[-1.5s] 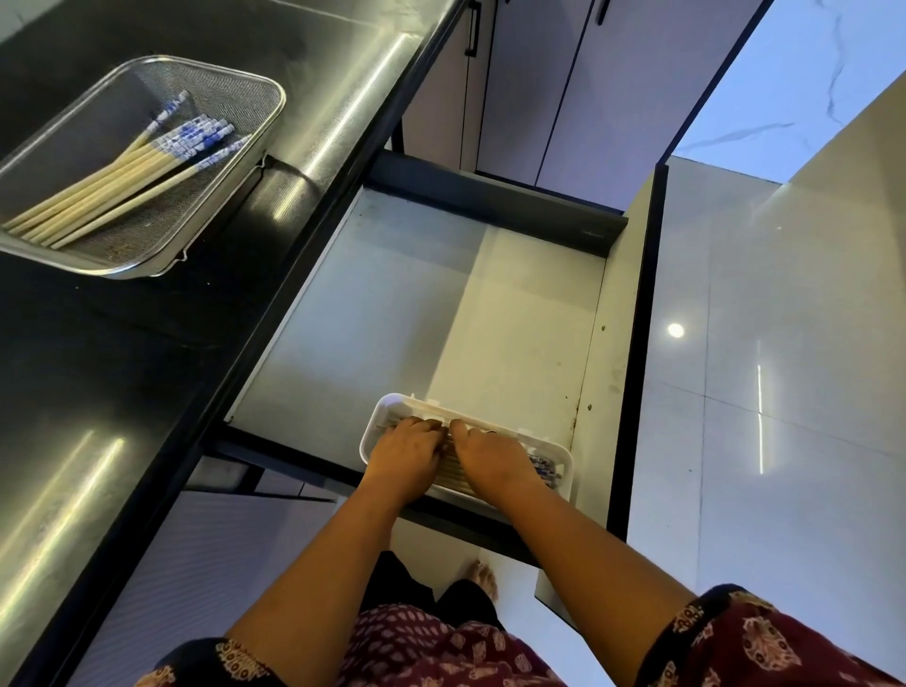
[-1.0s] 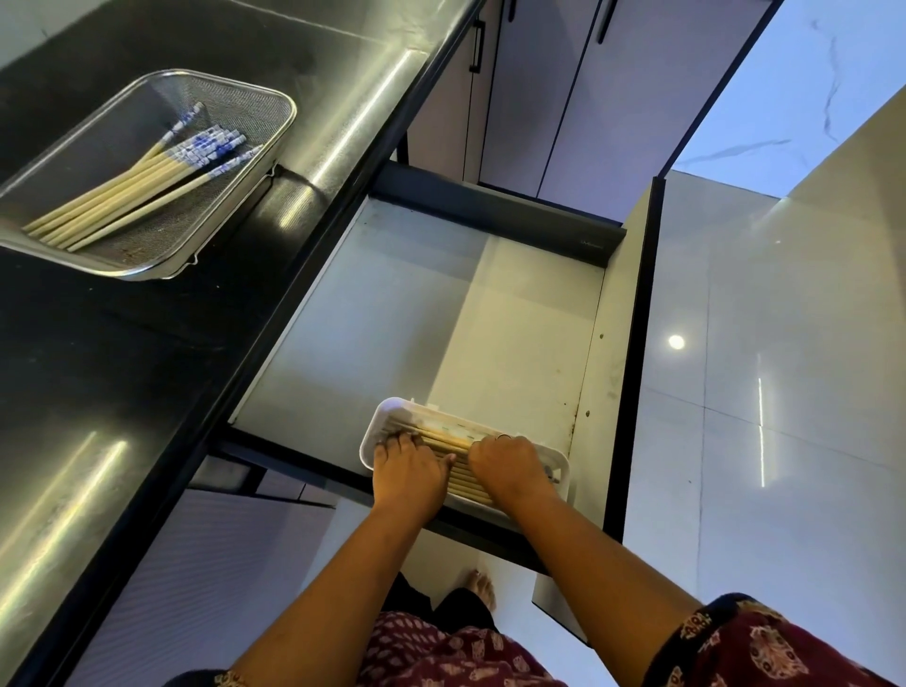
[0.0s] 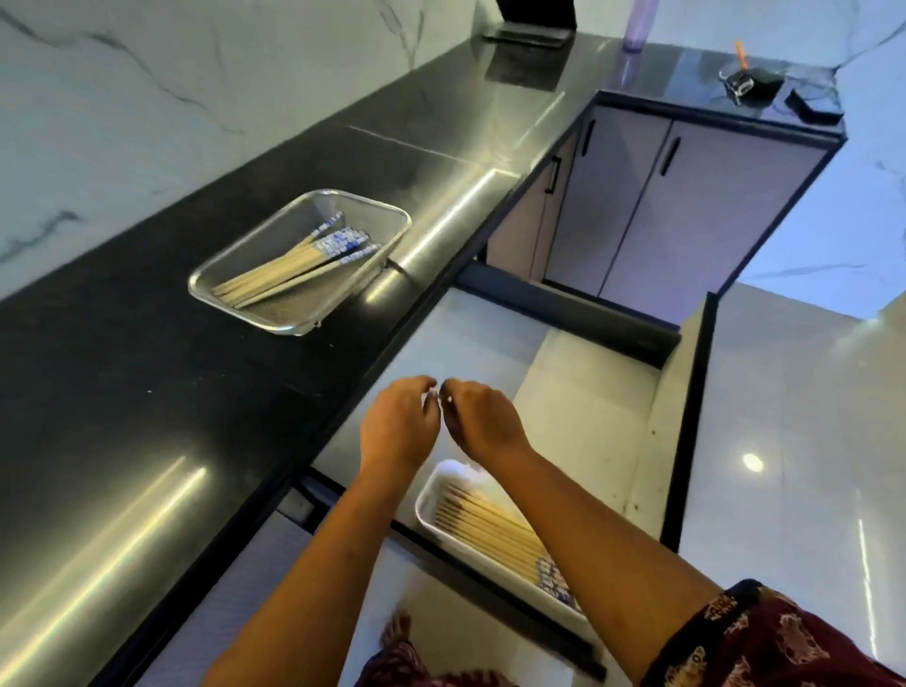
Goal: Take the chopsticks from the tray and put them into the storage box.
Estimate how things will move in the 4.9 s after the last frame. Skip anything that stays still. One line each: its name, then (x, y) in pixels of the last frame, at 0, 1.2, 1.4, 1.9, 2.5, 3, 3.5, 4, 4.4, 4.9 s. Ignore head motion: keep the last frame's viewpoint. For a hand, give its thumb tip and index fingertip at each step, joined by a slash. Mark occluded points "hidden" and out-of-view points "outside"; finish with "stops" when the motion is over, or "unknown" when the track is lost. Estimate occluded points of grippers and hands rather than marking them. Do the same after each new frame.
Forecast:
bunch of wooden chopsticks with blue-patterned ends: (300, 273) (300, 273) (303, 267) (317, 270) (323, 270) (321, 239) (409, 349) (441, 398) (446, 423) (478, 485)
left hand: (433, 390)/(433, 380) (259, 269)/(268, 263) (256, 274)/(270, 269) (254, 268)/(268, 264) (260, 252)/(263, 257) (284, 191)/(302, 190) (384, 307)/(390, 305) (423, 365)/(429, 361) (432, 391)/(438, 386) (461, 455)/(467, 449)
right hand: (445, 396)/(446, 397) (310, 262)/(291, 249) (305, 269)/(296, 258) (306, 264)/(290, 252) (302, 253)/(294, 248) (280, 227)/(276, 237) (444, 371)/(429, 405) (520, 418)/(490, 435) (501, 438)/(494, 451) (486, 502)/(490, 508)

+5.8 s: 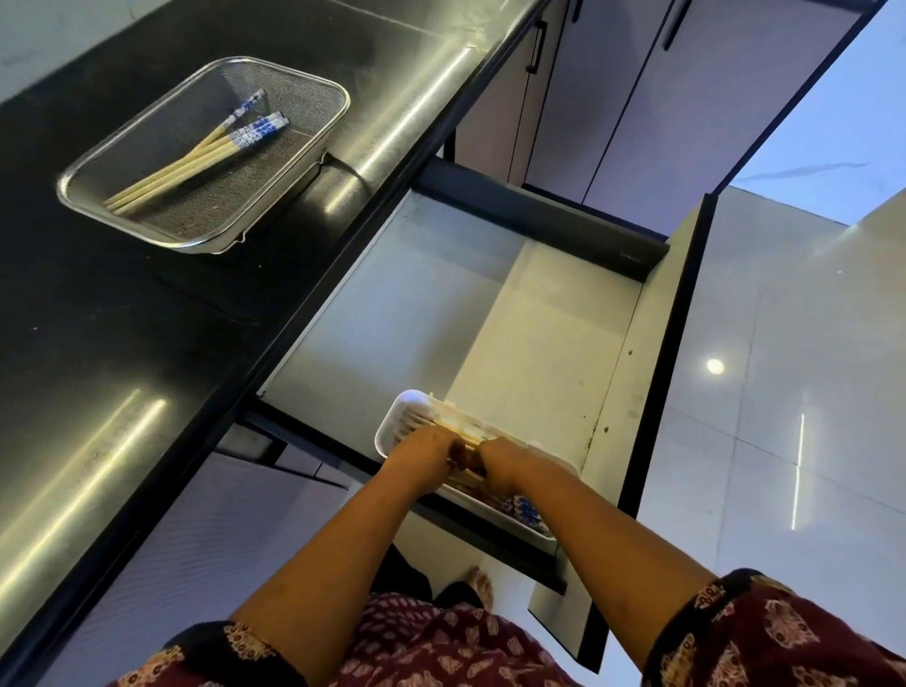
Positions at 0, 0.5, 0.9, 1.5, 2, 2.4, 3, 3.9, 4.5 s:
bunch of wooden chopsticks with blue-patterned ends: (464, 459) (461, 456) (467, 458) (468, 459) (485, 459) stops
bunch of wooden chopsticks with blue-patterned ends: (197, 162) (197, 162) (197, 162) (197, 162) (197, 162) (197, 162) (201, 146) (218, 86) (341, 71)
left hand: (450, 459)/(460, 453) (446, 458)/(452, 452) (447, 459)/(451, 456) (437, 452)/(463, 454) (335, 291)/(342, 282) (168, 145)/(172, 133) (166, 152)/(181, 139) (180, 89)/(192, 96) (343, 83)/(355, 45)
right hand: (476, 485)/(473, 468) (475, 488)/(468, 471) (487, 487)/(478, 472) (488, 467)/(482, 453) (342, 300)/(348, 293) (203, 135)/(192, 132) (221, 150)/(205, 138) (232, 87)/(231, 92) (360, 119)/(353, 148)

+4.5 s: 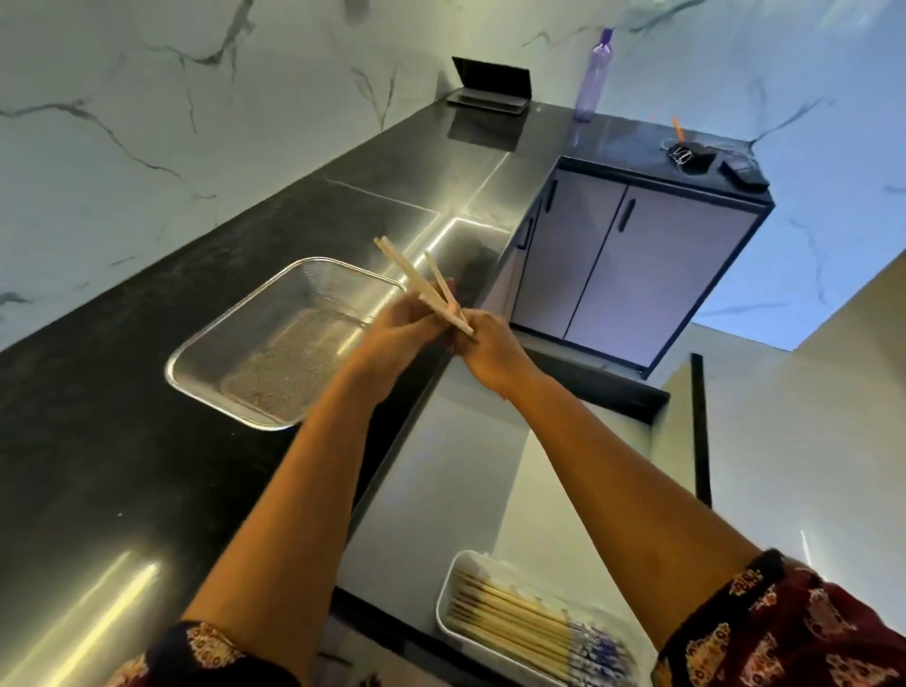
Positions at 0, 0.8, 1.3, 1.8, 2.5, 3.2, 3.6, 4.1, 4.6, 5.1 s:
bunch of wooden chopsticks with blue-patterned ends: (442, 302) (481, 451) (474, 463) (469, 476) (498, 551) (534, 622) (531, 619) (530, 619) (526, 618) (523, 618)
left hand: (451, 316)/(460, 291) (472, 424)/(484, 422) (489, 461)/(493, 452) (484, 477)/(490, 466) (506, 542)/(510, 530) (496, 611)/(504, 590) (497, 619)/(505, 616) (500, 626)/(507, 626) (487, 620)/(496, 611) (498, 617)/(494, 573)
right hand: (446, 328)/(439, 348) (559, 474)/(523, 516) (568, 487)/(517, 506) (536, 506)/(513, 514) (515, 576)/(523, 584) (566, 670)/(571, 647) (565, 671)/(562, 655) (570, 654)/(552, 628) (552, 633)/(540, 605) (541, 634)/(532, 616)

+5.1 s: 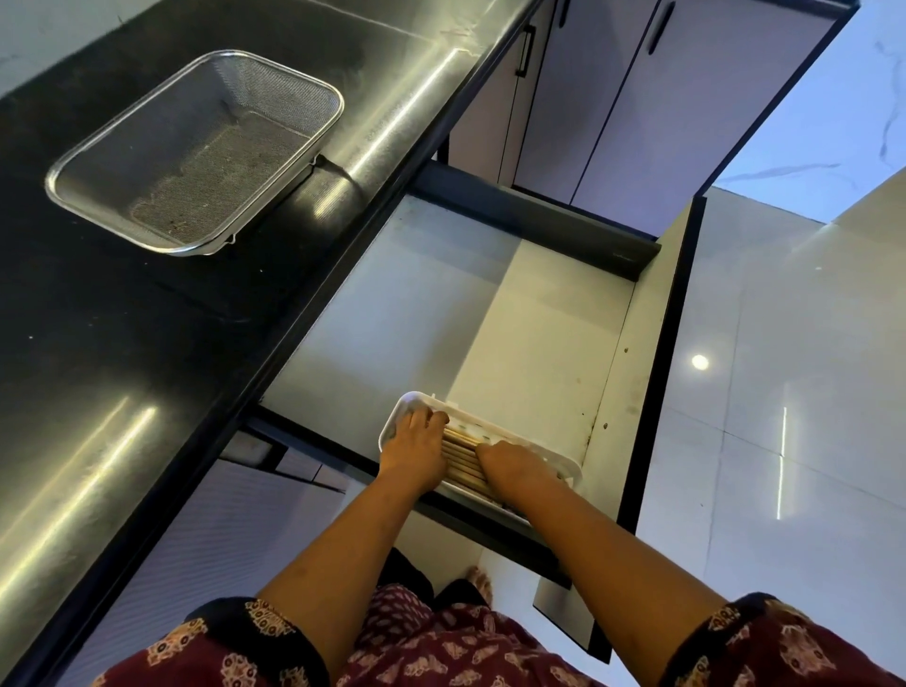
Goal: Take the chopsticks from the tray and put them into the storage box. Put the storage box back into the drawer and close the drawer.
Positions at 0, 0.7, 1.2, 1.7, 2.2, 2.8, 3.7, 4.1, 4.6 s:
kitchen drawer with ribbed front and black handle: (462, 354) (462, 354) (462, 354) (462, 354) (462, 354) (477, 359) (435, 317) (419, 306) (407, 303)
left hand: (443, 450)/(444, 414) (472, 464)/(445, 422) (468, 484)/(440, 467) (437, 515)/(438, 491) (536, 536)/(535, 515) (661, 486)/(628, 450) (573, 454)/(546, 404) (557, 412)/(516, 373) (560, 397)/(527, 365)
right hand: (482, 465)/(478, 451) (495, 497)/(495, 490) (494, 494)/(492, 493) (486, 514)/(462, 497) (588, 518)/(564, 492) (689, 471)/(664, 425) (609, 362)/(564, 320) (578, 334)/(530, 307) (587, 325)/(531, 303)

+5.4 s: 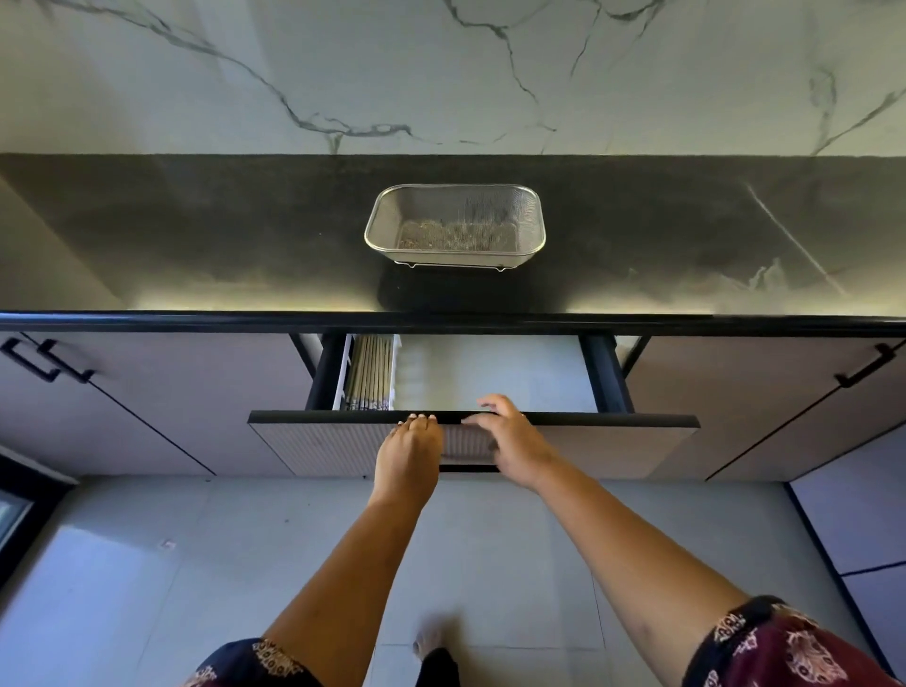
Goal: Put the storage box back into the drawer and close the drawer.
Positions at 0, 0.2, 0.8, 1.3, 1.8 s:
kitchen drawer with ribbed front and black handle: (474, 390) (471, 382) (469, 376) stops
left hand: (422, 436)/(429, 415) (432, 425)/(435, 433) (407, 384)/(414, 354) (403, 372)/(409, 337) (405, 387)/(403, 340)
right hand: (496, 445)/(463, 419) (494, 428)/(487, 428) (493, 389)/(481, 353) (495, 380)/(482, 339) (494, 382)/(482, 335)

